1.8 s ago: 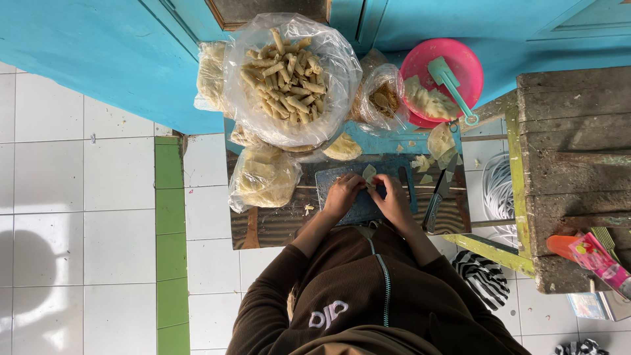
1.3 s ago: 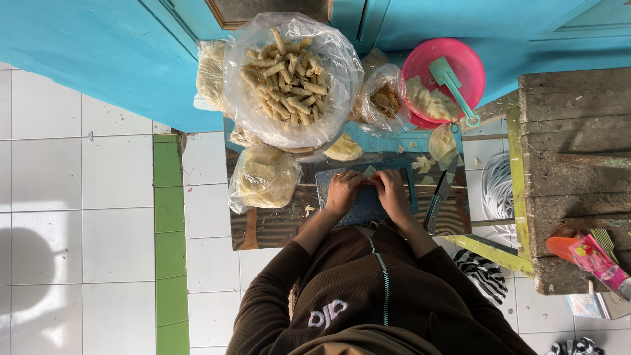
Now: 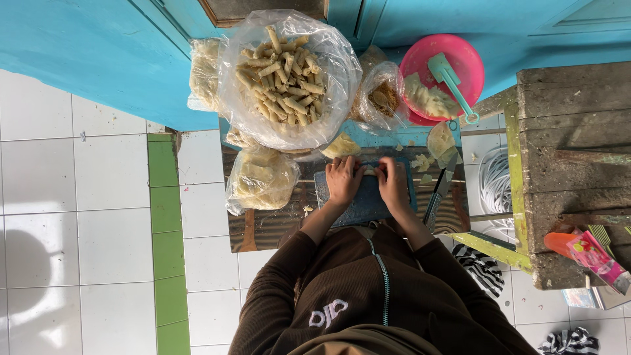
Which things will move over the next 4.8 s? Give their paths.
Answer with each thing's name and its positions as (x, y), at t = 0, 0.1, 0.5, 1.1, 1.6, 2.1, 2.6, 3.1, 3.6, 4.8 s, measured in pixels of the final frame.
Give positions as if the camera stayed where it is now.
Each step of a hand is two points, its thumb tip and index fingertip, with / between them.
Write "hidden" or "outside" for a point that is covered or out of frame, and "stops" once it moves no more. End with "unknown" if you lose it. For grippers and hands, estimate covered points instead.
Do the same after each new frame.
spring roll wrapper rolled with filling: (370, 171) (369, 170) (370, 162) (385, 87) hidden hidden hidden hidden hidden hidden
spring roll wrapper rolled with filling: hidden hidden hidden hidden (340, 145) (364, 137) (350, 150) (362, 139) (376, 190) (381, 181)
left hand: (366, 167)/(357, 164) (366, 167)/(359, 164) (344, 162)/(334, 155) (332, 155)/(327, 147) (338, 157)/(328, 149) (339, 156)/(325, 149) (335, 152)/(325, 149) (337, 155)/(326, 150) (365, 182)/(359, 171) (366, 185)/(364, 176)
right hand: (375, 169)/(380, 163) (380, 176)/(374, 169) (385, 172)/(373, 153) (391, 97)/(403, 88) (346, 158)/(344, 149) (374, 130)/(374, 129) (344, 154)/(346, 147) (371, 138)/(371, 138) (375, 202)/(388, 182) (387, 187)/(390, 166)

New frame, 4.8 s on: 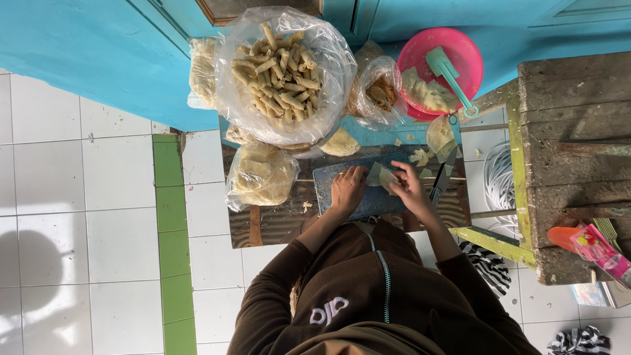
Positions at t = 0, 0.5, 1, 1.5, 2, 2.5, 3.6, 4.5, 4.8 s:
left hand: (367, 182)/(365, 173) (362, 171)/(379, 175) (375, 187)/(369, 184) (375, 184)/(366, 175) (377, 185)/(371, 182) (379, 183)/(370, 176) (369, 181)/(360, 170) stops
right hand: (388, 183)/(392, 162) (394, 178)/(398, 161) (387, 183)/(393, 165) (388, 181)/(396, 165) (419, 119)/(424, 93) (417, 110)/(418, 93) (399, 172)/(380, 163) (402, 178)/(382, 166) (398, 175)/(375, 165)

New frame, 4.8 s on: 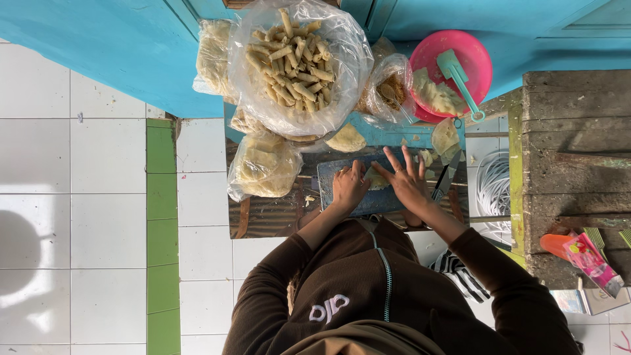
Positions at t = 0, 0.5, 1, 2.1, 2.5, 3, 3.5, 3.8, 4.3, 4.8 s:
small clear plastic spoon: (404, 109) (404, 109) (406, 109) (403, 113) (396, 181) (392, 183) (409, 125) (405, 110) stops
right hand: (396, 175)/(375, 164) (408, 177)/(385, 163) (409, 121)/(415, 111) (413, 127)/(429, 115) (413, 193)/(421, 178) (409, 192)/(416, 180) (423, 142)/(437, 134) (408, 132)/(411, 120) (392, 198)/(384, 176) (402, 198)/(384, 178)

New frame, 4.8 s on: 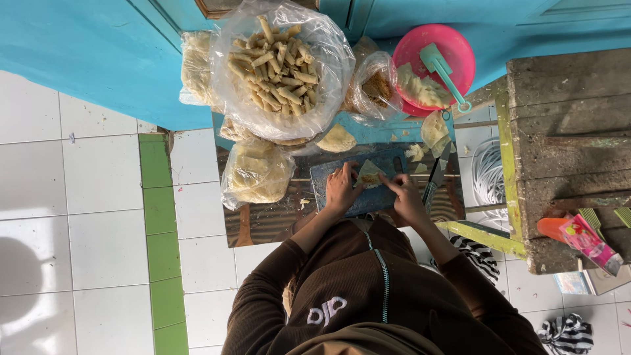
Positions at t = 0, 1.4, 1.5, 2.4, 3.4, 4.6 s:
left hand: (365, 187)/(356, 166) (360, 193)/(361, 178) stops
right hand: (399, 193)/(379, 174) (380, 178)/(379, 168) (381, 179)/(380, 168) (373, 178)/(377, 171) (379, 181)/(375, 175) (376, 185)/(372, 177)

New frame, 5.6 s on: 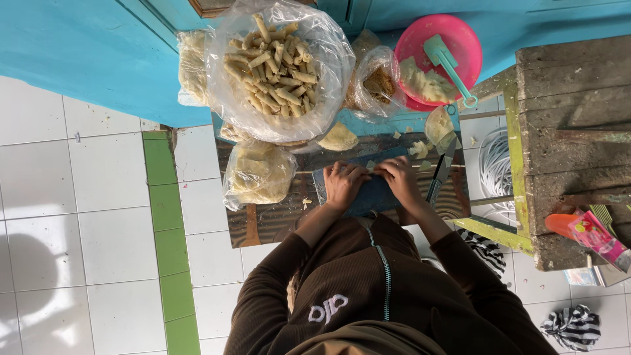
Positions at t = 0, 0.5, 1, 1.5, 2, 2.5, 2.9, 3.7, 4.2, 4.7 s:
triangular spring roll wrapper: hidden hidden hidden hidden hidden hidden (357, 128) (358, 153) (377, 161) (380, 173)
left hand: (369, 176)/(365, 171) (364, 157)/(359, 152) (333, 164)/(328, 160) (332, 145)/(320, 137) (328, 142)/(326, 137) (328, 144)/(328, 142) (329, 143)/(328, 144) (332, 143)/(329, 143) (374, 165)/(374, 166) (370, 178)/(365, 173)
right hand: (378, 172)/(378, 167) (376, 156)/(377, 151) (370, 171)/(369, 163) (345, 102)/(341, 86) (336, 142)/(336, 135) (335, 142)/(337, 137) (375, 119)/(374, 119) (357, 148)/(369, 139) (389, 163)/(389, 159) (403, 168)/(409, 166)

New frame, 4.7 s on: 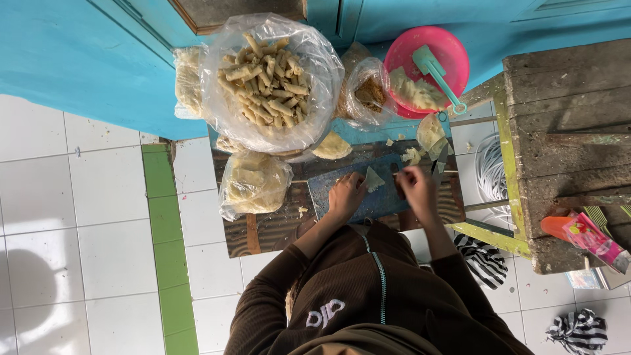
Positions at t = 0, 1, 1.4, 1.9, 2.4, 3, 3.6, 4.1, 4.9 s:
large rounded wrapper offcut: (430, 132) (425, 130) (414, 150) stops
small torn wrapper scrap: hidden hidden hidden (436, 146) (433, 147) (411, 178) (412, 182) (401, 192) (370, 179)
left hand: (366, 184)/(361, 180) (365, 182)/(359, 178) (364, 182)/(359, 178) (365, 182)/(358, 178) (361, 178)/(352, 166) (401, 172)/(404, 166) (404, 186)/(406, 183) (403, 193)/(403, 190) (365, 177)/(363, 165)
right hand: (399, 175)/(404, 172) (431, 131)/(440, 124) (424, 160)/(429, 138) (433, 151)/(439, 142) (442, 142)/(443, 139) (418, 161)/(414, 160) (406, 180)/(407, 174) (409, 166)/(415, 162) (379, 181)/(381, 176)

